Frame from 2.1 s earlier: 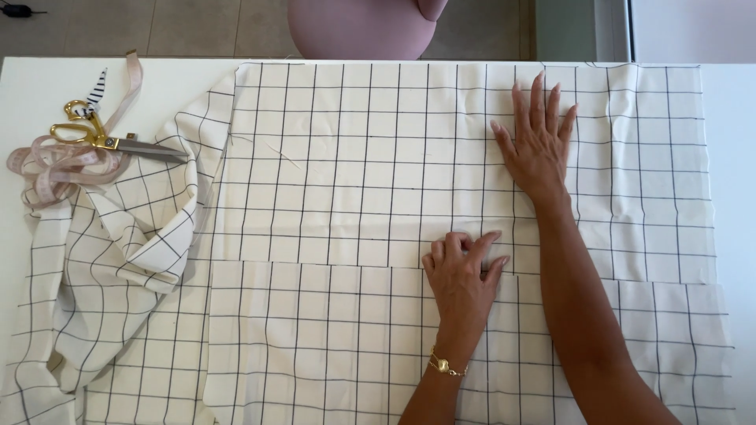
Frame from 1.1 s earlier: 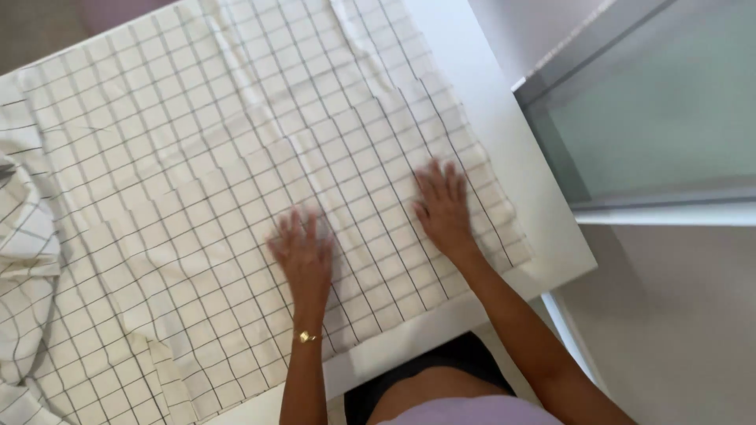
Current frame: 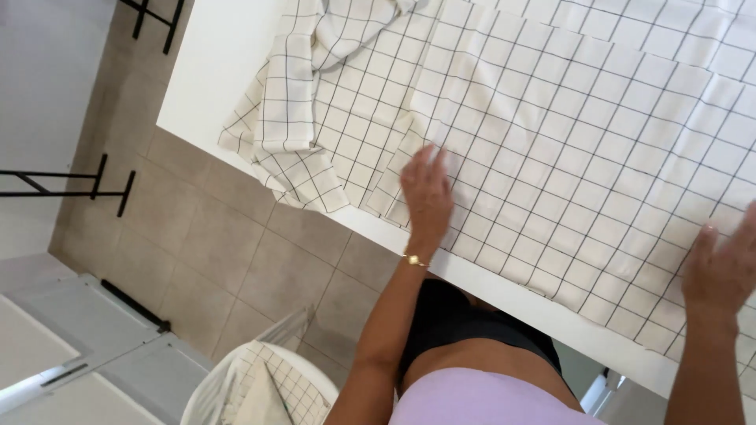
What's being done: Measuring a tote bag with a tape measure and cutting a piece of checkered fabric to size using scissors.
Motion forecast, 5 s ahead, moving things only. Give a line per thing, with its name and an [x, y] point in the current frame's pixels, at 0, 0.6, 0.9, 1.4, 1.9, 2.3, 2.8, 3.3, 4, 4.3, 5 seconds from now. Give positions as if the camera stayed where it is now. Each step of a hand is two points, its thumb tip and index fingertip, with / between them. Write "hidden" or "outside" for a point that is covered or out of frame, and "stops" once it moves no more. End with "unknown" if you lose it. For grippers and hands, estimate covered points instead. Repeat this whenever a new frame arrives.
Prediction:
gold-handled scissors: outside outside outside outside outside [360, 213] [336, 244] [306, 240] [333, 252] [356, 272] [347, 260]
large white checkered fabric: [366, 83] [366, 83] [366, 83] [366, 83] [366, 83] [366, 83] [366, 83] [366, 83] [366, 83] [366, 83] [350, 87]
left hand: [444, 173]/[445, 149] [364, 185]/[363, 179] [318, 135]/[306, 100] [306, 123]/[301, 98] [282, 121]/[251, 88] [351, 218]/[360, 202] [326, 234]/[338, 255] [301, 215]/[306, 224] [337, 234]/[339, 233] [337, 213]/[348, 198] [343, 198]/[347, 181]

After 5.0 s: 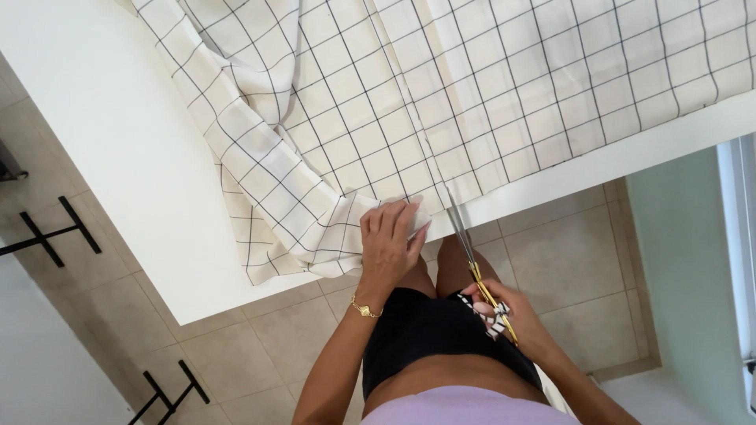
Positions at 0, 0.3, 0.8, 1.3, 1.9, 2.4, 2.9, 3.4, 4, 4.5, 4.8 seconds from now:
gold-handled scissors: [475, 269] [461, 257] [458, 243] [457, 243] [456, 242] [457, 241] [451, 224] [448, 222] [444, 204] stops
large white checkered fabric: [343, 112] [340, 109] [343, 111] [341, 121] [340, 124] [339, 122] [341, 119] [342, 117] [335, 96] [337, 97] [338, 75]
left hand: [426, 223]/[418, 204] [427, 218]/[434, 210] [429, 219]/[431, 216] [428, 219]/[429, 216] [427, 218]/[427, 217] [426, 219]/[426, 217] [426, 218]/[426, 218] [422, 216]/[422, 216] [421, 215]/[417, 219] [422, 223]/[418, 216] [415, 202]/[420, 183]
right hand: [481, 311]/[466, 301] [453, 296]/[452, 286] [451, 281]/[455, 282] [449, 278]/[457, 287] [449, 277]/[456, 290] [452, 274]/[458, 288] [445, 256]/[453, 267] [444, 255]/[451, 267] [446, 242]/[450, 248] [442, 239]/[452, 253] [439, 238]/[451, 249]

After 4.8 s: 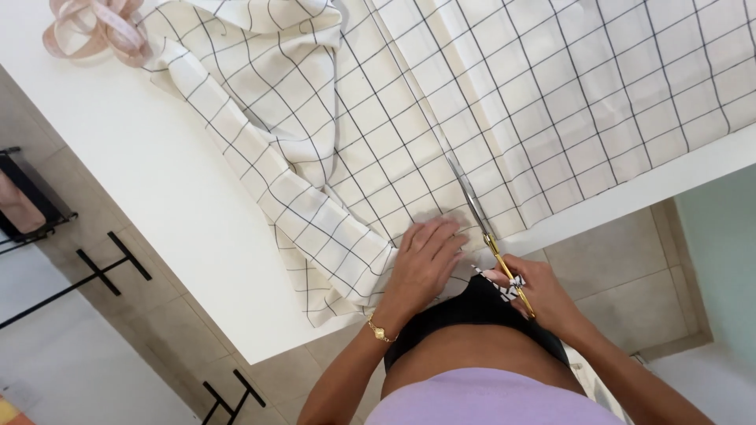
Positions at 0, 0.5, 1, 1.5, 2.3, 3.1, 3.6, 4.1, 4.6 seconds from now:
gold-handled scissors: [489, 241] [483, 229] [477, 222] [476, 220] [463, 196] [457, 180] [455, 173] [448, 164] [442, 154]
left hand: [464, 252]/[467, 235] [453, 252]/[455, 219] [451, 251]/[453, 219] stops
right hand: [489, 279]/[501, 288] [486, 268]/[498, 273] [474, 261]/[487, 269] [475, 254]/[485, 264] [461, 228]/[471, 238] [458, 215]/[468, 223] [454, 212]/[464, 220] [452, 211]/[459, 211] [458, 207]/[454, 201]

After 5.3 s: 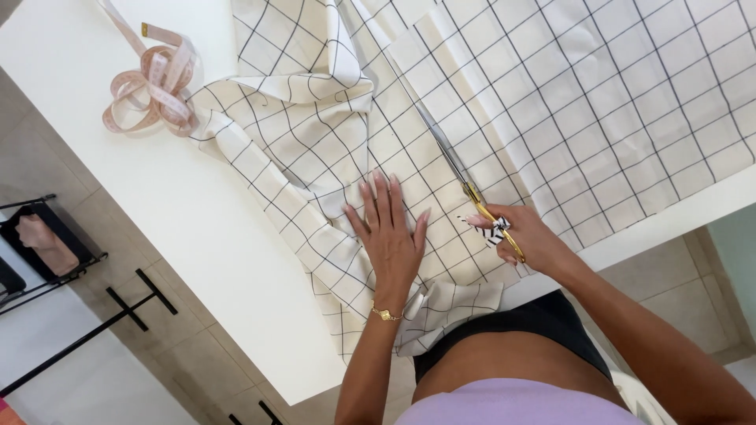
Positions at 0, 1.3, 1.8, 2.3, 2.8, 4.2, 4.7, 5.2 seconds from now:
gold-handled scissors: [470, 191] [448, 161] [447, 156] [439, 145] [437, 138] [421, 116] [412, 101] [413, 100]
right hand: [494, 250]/[480, 236] [456, 200]/[456, 206] [463, 202]/[460, 201] [443, 179]/[452, 192] [438, 171]/[456, 191] [441, 159]/[444, 168] [424, 143]/[431, 154] [424, 136]/[430, 151]

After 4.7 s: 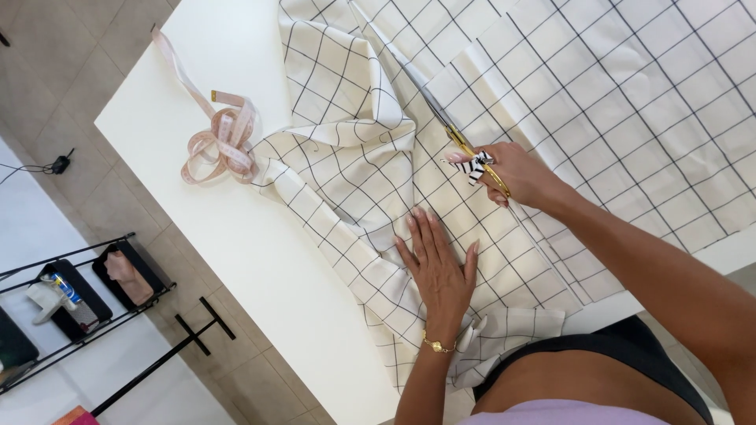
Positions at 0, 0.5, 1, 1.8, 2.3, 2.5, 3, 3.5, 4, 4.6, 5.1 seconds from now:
gold-handled scissors: [456, 137] [457, 136] [576, 213] outside outside outside outside outside outside outside outside
large white checkered fabric: [408, 136] [408, 136] [408, 136] [408, 136] outside outside outside [493, 83] stops
smaller checkered fabric piece: [638, 124] [638, 124] [638, 124] [638, 124] outside [646, 170] [599, 202] [530, 200] [535, 210] [435, 304] [383, 252]
left hand: [477, 241]/[432, 213] [477, 241]/[432, 213] [481, 247]/[436, 220] [524, 71]/[442, 81] [459, 86]/[402, 54] [464, 83]/[425, 30] [567, 187]/[519, 163] [516, 263]/[485, 242] outside outside [516, 277]/[478, 266]
right hand: [471, 176]/[479, 186] [471, 169]/[478, 183] [596, 243]/[579, 240] outside outside outside outside outside outside outside outside

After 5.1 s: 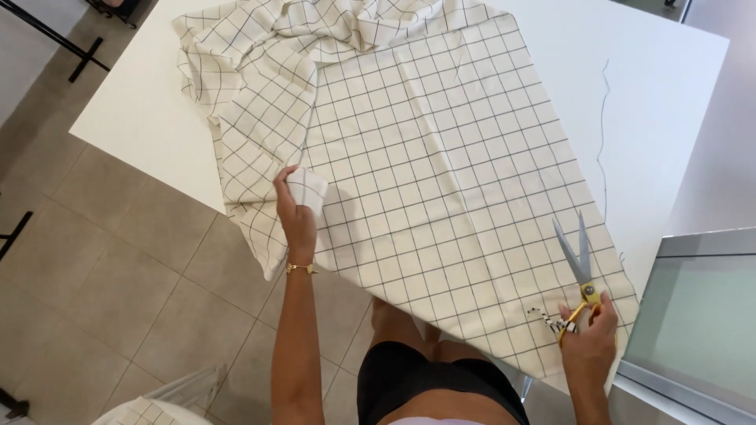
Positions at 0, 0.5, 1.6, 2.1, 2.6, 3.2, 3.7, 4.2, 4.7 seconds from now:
gold-handled scissors: [588, 290] [508, 198] [565, 268] [595, 298] outside outside outside outside outside
large white checkered fabric: [437, 177] [437, 177] [437, 177] [437, 177] [418, 223] [424, 227] [425, 246] [426, 238] [422, 253]
smaller checkered fabric piece: [266, 148] [243, 38] [248, 100] [248, 100] hidden hidden hidden hidden hidden
left hand: [297, 199]/[289, 166] outside [389, 237]/[379, 204] [408, 362]/[377, 351] [447, 377]/[450, 364] [473, 394]/[474, 390] [473, 392]/[467, 387] [480, 395]/[475, 395] [477, 394]/[475, 396]
right hand: [561, 309]/[606, 295] [484, 219]/[519, 204] [540, 283]/[574, 272] [568, 316]/[610, 301] outside outside outside outside outside

